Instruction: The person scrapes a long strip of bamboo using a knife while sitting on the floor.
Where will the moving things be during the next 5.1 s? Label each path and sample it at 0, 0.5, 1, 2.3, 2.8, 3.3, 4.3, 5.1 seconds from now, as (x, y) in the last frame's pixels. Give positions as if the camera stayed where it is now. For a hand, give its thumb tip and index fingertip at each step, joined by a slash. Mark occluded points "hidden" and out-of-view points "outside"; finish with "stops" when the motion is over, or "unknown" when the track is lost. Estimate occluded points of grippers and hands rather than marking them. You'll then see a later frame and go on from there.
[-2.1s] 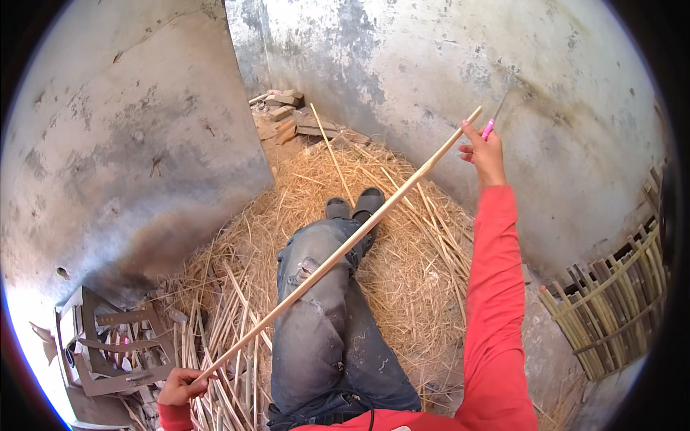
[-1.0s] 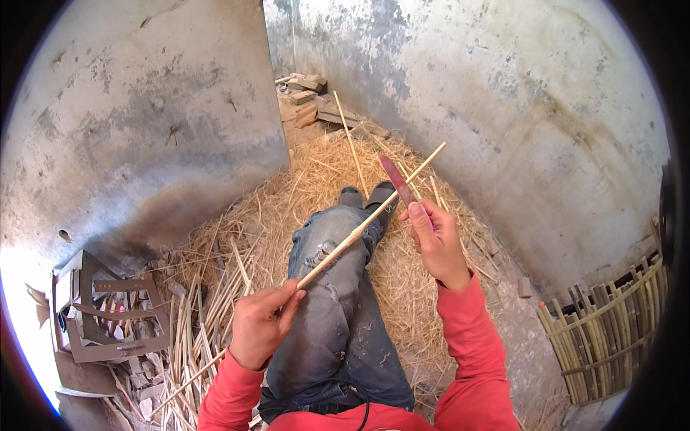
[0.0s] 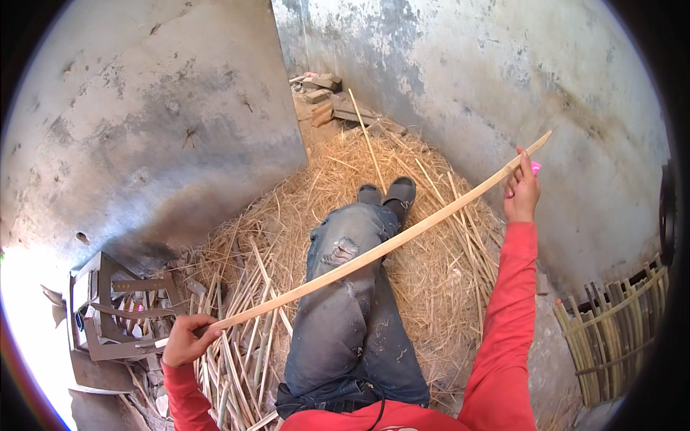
pink-handled knife: (536, 167) (580, 146) (552, 208) (476, 199) (472, 209) (463, 207) (460, 192) (390, 235)
thin bamboo strip: (383, 249) (527, 193) hidden (444, 243) stops
wide pale bamboo strip: hidden hidden hidden (229, 291) (193, 283) (263, 280) (186, 115) (409, 186)
left hand: (220, 331)/(218, 331) (398, 313)/(408, 284) (292, 357)/(272, 350) (244, 319)/(251, 321) (205, 308)/(209, 313) (256, 331)/(256, 335) (184, 221)/(183, 224) (328, 284)/(338, 291)
right hand: (523, 152)/(513, 146) (562, 141)/(547, 125) (544, 214)/(546, 208) (462, 211)/(462, 211) (458, 221)/(458, 220) (447, 222)/(446, 221) (443, 209)/(440, 210) (408, 212)/(416, 239)

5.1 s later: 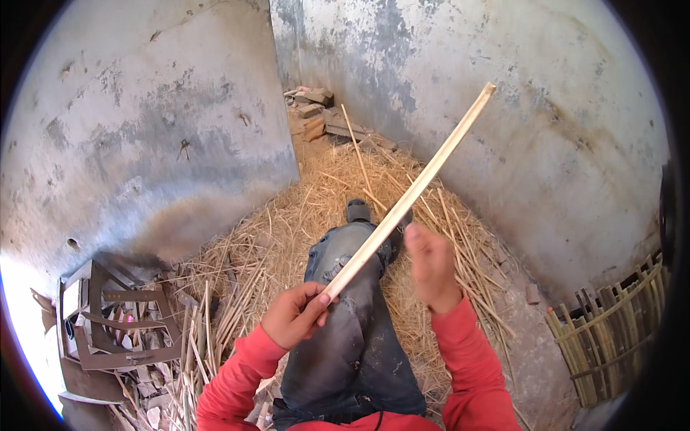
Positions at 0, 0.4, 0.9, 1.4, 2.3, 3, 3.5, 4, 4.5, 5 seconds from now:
pink-handled knife: (387, 250) (339, 276) (448, 167) (351, 259) (417, 177) (483, 145) (440, 146) (463, 149) (439, 223) (371, 256)
wide pale bamboo strip: (405, 203) (403, 197) (393, 206) (387, 202) (363, 241) (368, 264) (371, 250) (357, 268) (386, 245) (400, 217)
left hand: (327, 298)/(336, 305) (333, 290)/(339, 303) (328, 303)/(335, 313) (328, 307)/(336, 311) (287, 355)/(297, 363) (266, 370)/(280, 375) (272, 354)/(282, 357) (232, 384)/(232, 376) (286, 358)/(295, 362) (323, 332)/(331, 337)
right hand: (406, 228)/(412, 254) (349, 287)/(378, 291) (450, 175)/(463, 190) (363, 272)/(388, 274) (400, 198)/(418, 210) (462, 144)/(471, 160) (456, 155)/(450, 173) (470, 161)/(467, 187) (420, 208)/(420, 223) (380, 269)/(404, 274)

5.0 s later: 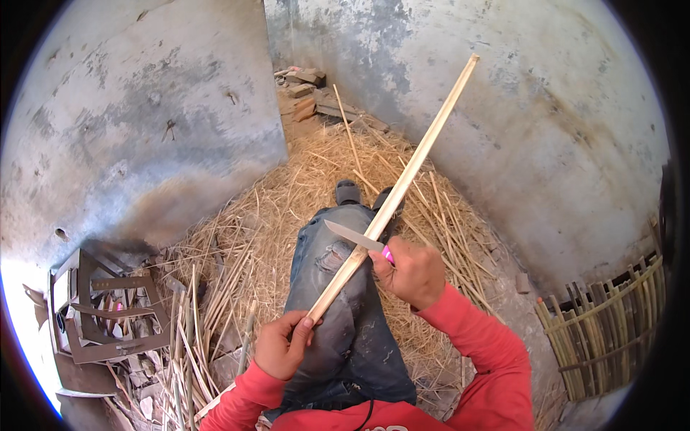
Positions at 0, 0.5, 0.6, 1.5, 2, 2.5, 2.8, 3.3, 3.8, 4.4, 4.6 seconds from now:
pink-handled knife: (361, 240) (345, 242) (364, 217) (348, 238) (373, 190) (341, 251) (418, 151) (340, 250) (400, 146) (433, 138) (431, 133)
wide pale bamboo strip: (392, 199) (378, 191) (380, 197) (374, 197) (376, 203) (370, 204) (372, 218) (366, 220) (330, 222) (338, 240) (347, 233)
left hand: (310, 320)/(318, 325) (313, 324)/(324, 329) (316, 324)/(326, 328) (307, 329)/(313, 331) (306, 339)/(312, 338) (296, 343)/(301, 342) (298, 361)/(304, 360) (276, 366)/(282, 366) (244, 384)/(251, 385) (241, 395)/(246, 396) (242, 390)/(245, 387)
right hand: (370, 254)/(395, 260) (360, 248)/(387, 248) (369, 235)/(395, 237) (361, 249)/(389, 249) (387, 203)/(406, 209) (353, 258)/(383, 256) (414, 162)/(426, 174) (359, 251)/(380, 251) (405, 159)/(421, 169) (434, 130)/(443, 146) (425, 140)/(437, 150)

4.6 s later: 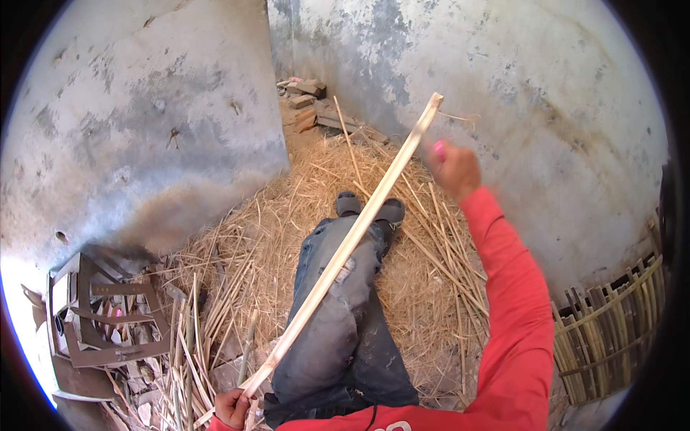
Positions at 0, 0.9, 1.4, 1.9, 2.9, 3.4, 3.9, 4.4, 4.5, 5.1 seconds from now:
pink-handled knife: (431, 145) (515, 120) (430, 176) (382, 241) (389, 196) (347, 261) (390, 198) (418, 158) (434, 141) (450, 144)
wide pale bamboo strip: (348, 244) (384, 255) (367, 214) (378, 200) (378, 201) (372, 202) (372, 214) (363, 231) (362, 236) (354, 239)
left hand: (245, 398)/(247, 395) (244, 371)/(251, 380) (269, 348)/(283, 359) (302, 325)/(319, 333) (303, 332)/(323, 339) (294, 342)/(316, 352) (294, 347)/(317, 356) (272, 370)/(292, 379) (264, 376)/(283, 386) (246, 387)/(265, 396)
right hand: (425, 153)/(436, 163) (524, 138)/(508, 141) (444, 187)/(435, 215) (378, 241)/(393, 257) (382, 225)/(404, 230) (363, 267)/(387, 263) (386, 219)/(407, 227) (419, 167)/(430, 186) (432, 152)/(442, 170) (444, 139)/(455, 157)

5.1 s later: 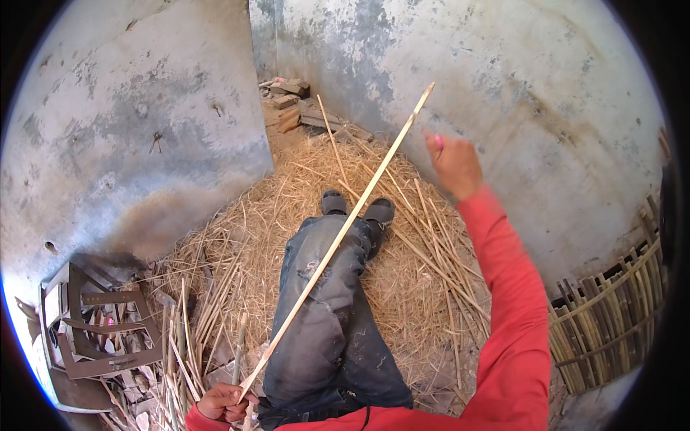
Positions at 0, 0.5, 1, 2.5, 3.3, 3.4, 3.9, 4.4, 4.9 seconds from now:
pink-handled knife: (433, 138) (430, 115) (443, 79) (382, 182) (362, 205) (367, 211) (365, 202) (361, 200) (370, 226)
wide pale bamboo strip: (339, 238) (337, 239) (341, 239) (352, 238) (362, 209) (369, 211) (368, 195) (366, 191) (371, 196)
left hand: (237, 391)/(257, 400) (235, 392)/(255, 400) (234, 392)/(252, 399) (244, 371)/(251, 368) (276, 337)/(280, 332) (275, 336)/(279, 332) (283, 326)/(286, 321) (285, 323)/(286, 316) (287, 324)/(286, 314)
right hand: (427, 134)/(439, 151) (426, 111)/(441, 131) (439, 94)/(442, 85) (399, 196)/(409, 215) (377, 210)/(386, 227) (380, 214)/(390, 231) (375, 222)/(386, 241) (368, 223)/(381, 241) (380, 230)/(386, 240)

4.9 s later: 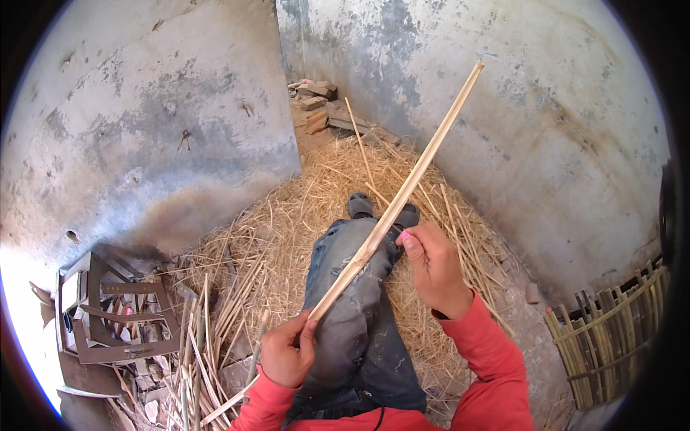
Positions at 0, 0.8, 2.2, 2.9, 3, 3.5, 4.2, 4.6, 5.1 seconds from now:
pink-handled knife: (399, 230) (355, 270) (434, 185) (405, 215) (461, 172) (528, 127) (465, 143) (442, 172) (463, 149)
wide pale bamboo strip: (400, 200) (398, 214) (397, 252) (382, 260) (380, 266) (381, 266) (373, 267) stops
left hand: (311, 322)/(311, 312) (315, 338)/(310, 328) (289, 372)/(288, 362) (255, 384)/(259, 379) (251, 384)/(254, 379) (239, 385)/(242, 380) (237, 382)/(239, 375) (237, 382)/(240, 375) (233, 380)/(233, 369)
right hand: (409, 234)/(413, 244) (371, 285)/(400, 285) (432, 205)/(446, 216) (426, 219)/(439, 222) (461, 176)/(469, 185) (531, 146)/(518, 164) (478, 159)/(478, 175) (458, 183)/(459, 198) (478, 165)/(480, 185)

